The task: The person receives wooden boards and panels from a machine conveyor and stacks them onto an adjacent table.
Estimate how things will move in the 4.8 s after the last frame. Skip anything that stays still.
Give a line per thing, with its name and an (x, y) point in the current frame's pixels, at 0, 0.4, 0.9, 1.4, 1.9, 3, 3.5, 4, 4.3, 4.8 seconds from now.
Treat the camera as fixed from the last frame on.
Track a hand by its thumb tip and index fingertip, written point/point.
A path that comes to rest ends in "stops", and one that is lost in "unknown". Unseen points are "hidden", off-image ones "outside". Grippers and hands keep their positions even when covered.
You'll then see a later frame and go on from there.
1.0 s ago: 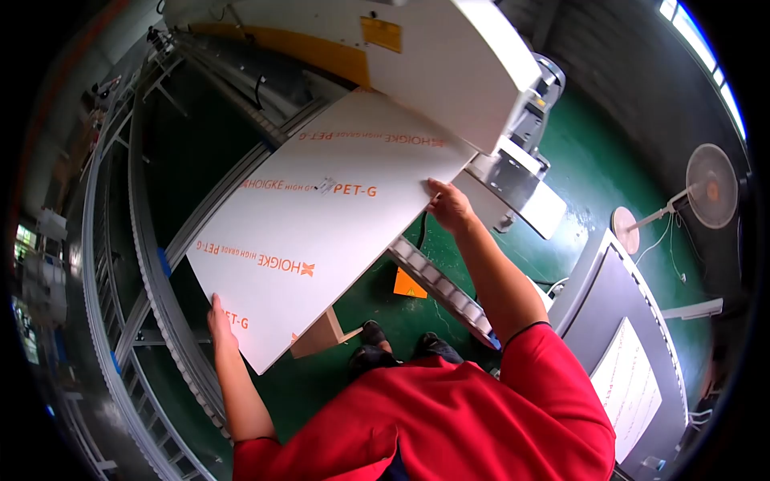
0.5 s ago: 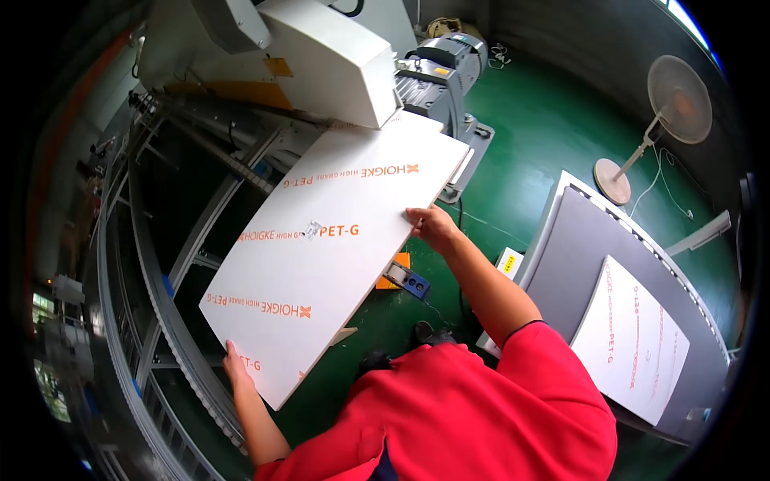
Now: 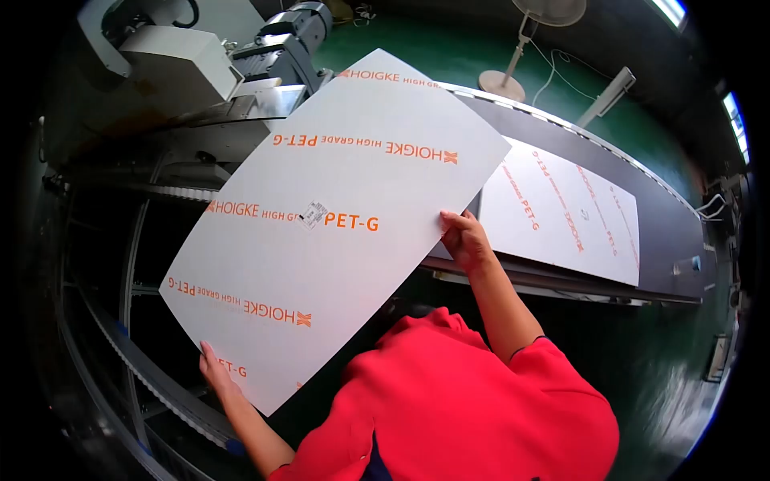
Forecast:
large white PET-G panel with orange lettering: (313, 219) (551, 203) (592, 203) (578, 209) (557, 211) (541, 205) (469, 198) (469, 198) hidden hidden
left hand: (203, 343)/(213, 339) (348, 212)/(352, 220) (482, 169)/(475, 180) (482, 179)/(463, 180) (474, 187)/(458, 189) (449, 181)/(433, 183) (345, 329)/(344, 332) (284, 371)/(289, 372) (291, 373)/(297, 375) (242, 364)/(247, 363)
right hand: (445, 216)/(446, 208) (599, 270)/(598, 259) (618, 269)/(613, 262) (609, 273)/(603, 277) (613, 241)/(613, 243) (585, 217)/(591, 214) (429, 228)/(430, 216) (216, 273)/(206, 267) (164, 272)/(156, 268) (107, 250)/(102, 246)

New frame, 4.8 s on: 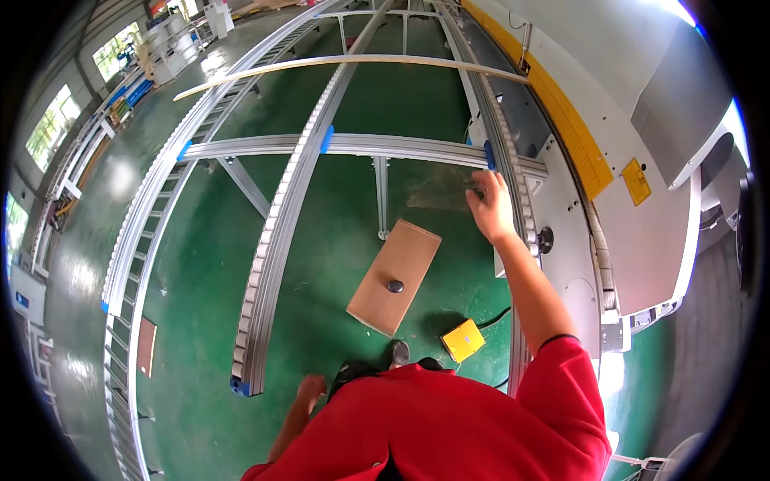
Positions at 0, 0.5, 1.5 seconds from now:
long narrow white wooden strip: (359, 58) (359, 58) (306, 111)
left hand: (321, 380)/(324, 382) (315, 404)/(317, 400) (321, 407)/(325, 412)
right hand: (471, 194)/(477, 178) (447, 140)/(452, 120) (419, 140)/(421, 112)

